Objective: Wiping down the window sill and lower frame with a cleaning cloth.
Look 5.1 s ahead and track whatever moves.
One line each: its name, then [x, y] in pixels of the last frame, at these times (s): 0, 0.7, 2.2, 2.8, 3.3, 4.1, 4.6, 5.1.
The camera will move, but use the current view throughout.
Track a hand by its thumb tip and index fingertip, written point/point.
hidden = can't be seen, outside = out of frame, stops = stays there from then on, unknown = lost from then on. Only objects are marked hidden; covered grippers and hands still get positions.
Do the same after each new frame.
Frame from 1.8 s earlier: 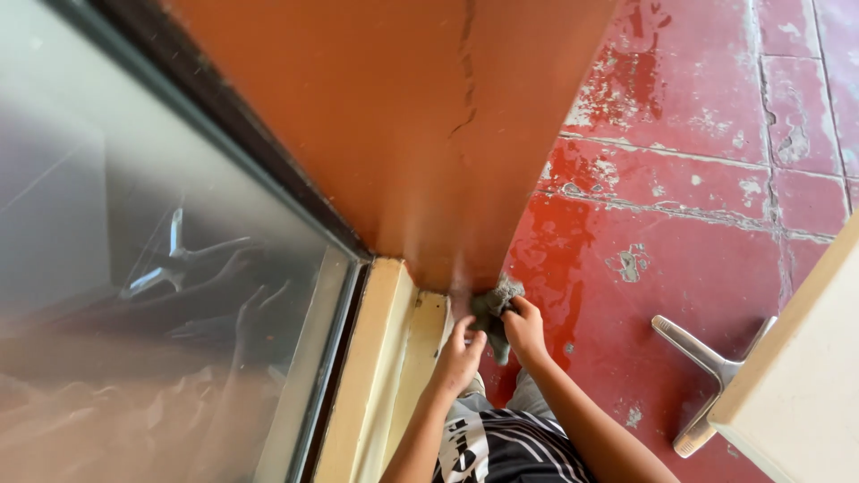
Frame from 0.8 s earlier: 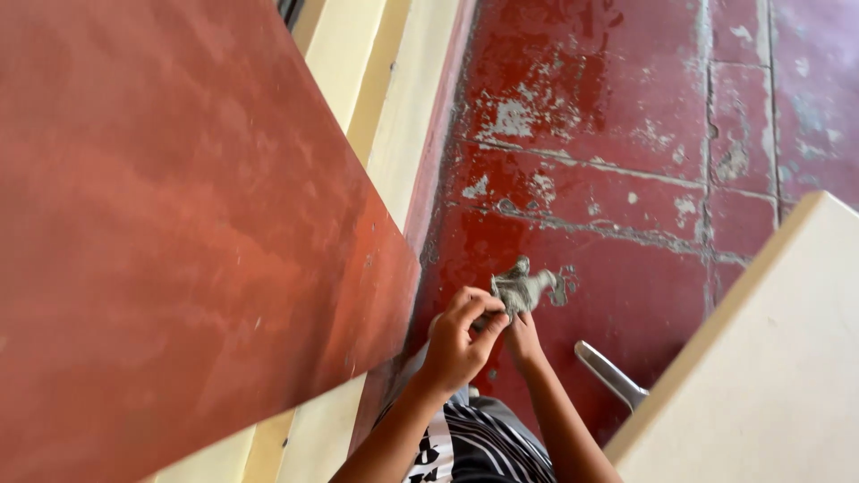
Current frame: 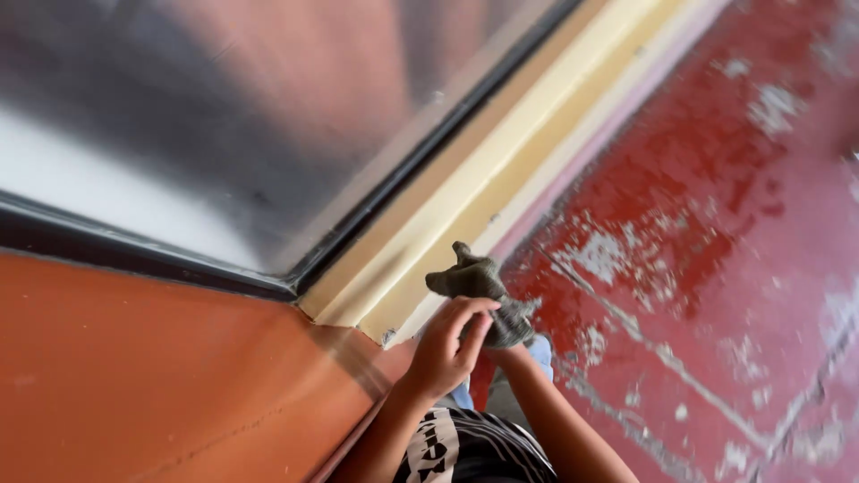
gray cleaning cloth: [481, 287] [334, 310] [426, 257] [450, 209] [485, 158] [452, 150] [512, 138] [445, 185]
left hand: [487, 317]/[494, 306] [384, 337]/[346, 329] [460, 267]/[439, 254] [480, 226]/[454, 215] [500, 197]/[479, 183] [459, 181]/[443, 160] [439, 212]/[432, 186] [428, 212]/[434, 200]
right hand: [448, 303]/[439, 275] [359, 335]/[345, 329] [425, 302]/[421, 301] [447, 231]/[444, 242] [475, 190]/[466, 170] [439, 194]/[431, 174] [503, 124]/[506, 113] [426, 214]/[427, 192]

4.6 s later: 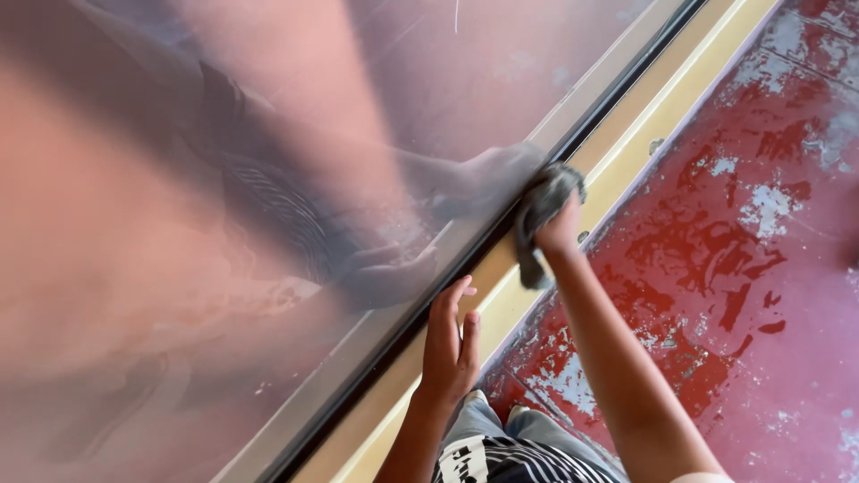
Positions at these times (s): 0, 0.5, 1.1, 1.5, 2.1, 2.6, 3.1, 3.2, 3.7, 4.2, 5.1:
gray cleaning cloth: [542, 208] [475, 268] [522, 227] [608, 165] [531, 216] [488, 301] [588, 210] [603, 195] [512, 242] [565, 206] [531, 231]
left hand: [474, 310]/[464, 277] [459, 305]/[465, 289] [507, 294]/[507, 272] [522, 279]/[519, 252] [501, 288]/[489, 257] [539, 356]/[547, 334] [507, 346]/[512, 325] [507, 354]/[512, 332] [487, 315]/[484, 299] [470, 345]/[468, 323] [476, 373]/[476, 345]
right hand: [532, 193]/[535, 181] [454, 299]/[456, 277] [496, 273]/[507, 258] [565, 193]/[581, 160] [502, 247]/[543, 199] [431, 348]/[429, 327] [592, 213]/[597, 195] [605, 202]/[612, 186] [490, 254]/[520, 231] [556, 209]/[567, 187] [533, 239]/[531, 229]

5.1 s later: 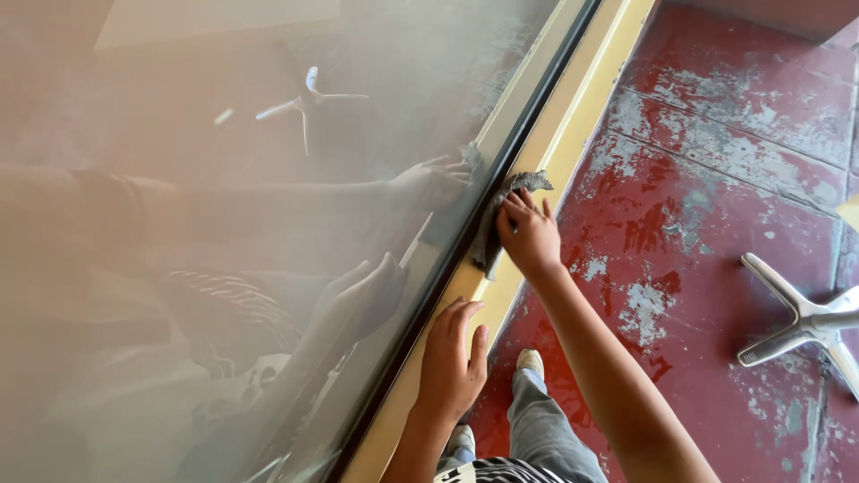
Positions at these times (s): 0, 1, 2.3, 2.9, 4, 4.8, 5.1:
gray cleaning cloth: [502, 208] [480, 216] [472, 252] [497, 187] [462, 215] [468, 189] [500, 147]
left hand: [483, 327]/[477, 303] [431, 348]/[432, 328] [467, 319]/[461, 313] [469, 309]/[467, 294] [442, 330]/[447, 319] [452, 306]/[449, 286] [454, 295]/[452, 279]
right hand: [505, 214]/[502, 206] [484, 231]/[475, 207] [451, 281]/[457, 263] [495, 189]/[492, 171] [429, 251]/[438, 219] [448, 205]/[470, 166] [480, 162]/[495, 125]

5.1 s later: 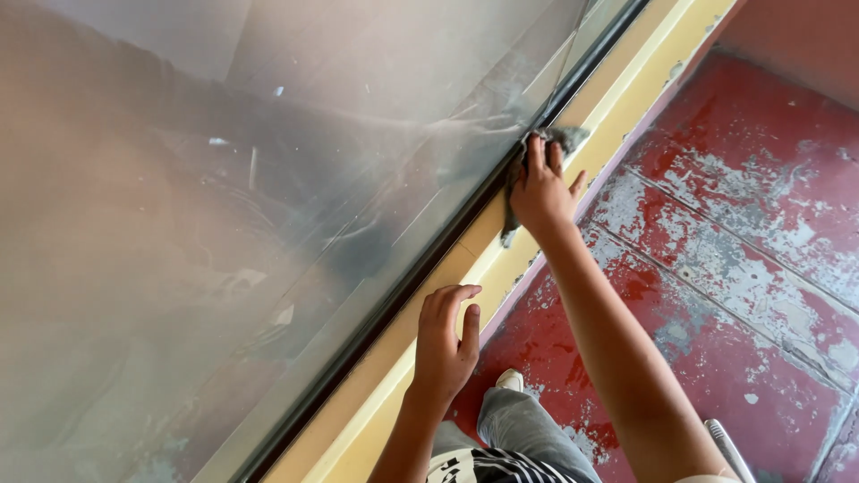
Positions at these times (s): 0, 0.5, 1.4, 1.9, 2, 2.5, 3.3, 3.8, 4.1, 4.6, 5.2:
gray cleaning cloth: [540, 158] [481, 249] [570, 193] [564, 180] [568, 178] [559, 206] [576, 166] [601, 129] [562, 162] [603, 102] [590, 180]
left hand: [475, 308]/[475, 291] [467, 310]/[471, 300] [539, 284]/[522, 251] [547, 262]/[521, 228] [546, 263]/[520, 229] [551, 256]/[527, 219] [573, 231]/[542, 193] [577, 200]/[548, 174] [561, 201]/[534, 179] [568, 191]/[535, 168] [575, 229]/[576, 209]
right hand: [517, 171]/[538, 135] [453, 303]/[442, 269] [537, 215]/[562, 182] [535, 199]/[559, 167] [536, 198]/[562, 168] [527, 250]/[539, 212] [542, 196]/[566, 159] [556, 170]/[574, 134] [539, 225]/[537, 180] [576, 131]/[586, 106] [580, 215]/[574, 209]

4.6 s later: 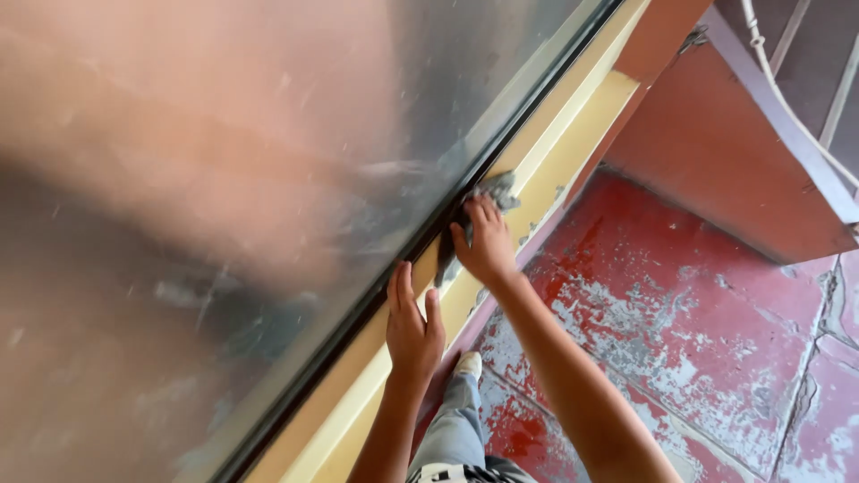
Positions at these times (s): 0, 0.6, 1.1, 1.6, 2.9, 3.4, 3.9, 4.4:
gray cleaning cloth: [481, 205] [460, 278] [402, 321] outside outside outside outside outside
left hand: [433, 291]/[405, 264] [424, 334]/[428, 313] [357, 391]/[359, 375] outside outside [147, 477]/outside [128, 472]/outside [143, 467]/[138, 478]
right hand: [455, 229]/[466, 206] [450, 312]/[444, 306] [367, 360]/[353, 355] outside [175, 452]/[191, 449] [189, 443]/[195, 437] [174, 441]/[185, 435] [182, 441]/[192, 434]

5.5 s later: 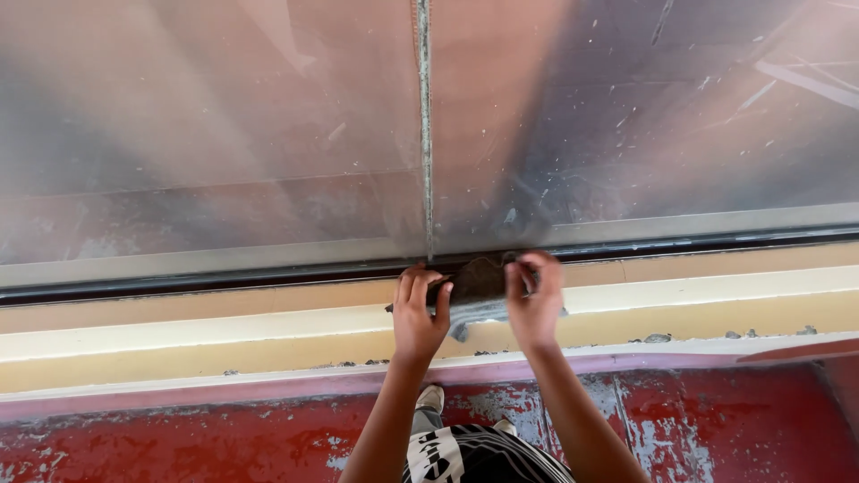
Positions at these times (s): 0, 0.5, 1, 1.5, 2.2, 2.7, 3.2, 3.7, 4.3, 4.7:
gray cleaning cloth: [475, 288] [473, 287] [636, 277] [642, 272] [775, 270] [801, 297] outside outside outside outside
left hand: [444, 282]/[435, 276] [400, 294]/[398, 279] [528, 301]/[526, 281] [609, 290]/[612, 269] [695, 286]/[701, 275] [802, 311]/[815, 297] [831, 304]/[848, 288] [844, 307]/outside [841, 304]/outside [816, 310]/[832, 286]
right hand: [510, 266]/[524, 257] [426, 293]/[412, 276] [588, 259]/[582, 251] [666, 243]/[658, 234] [823, 232]/[828, 218] [766, 303]/[780, 289] [824, 285]/[842, 272] outside outside [855, 252]/outside

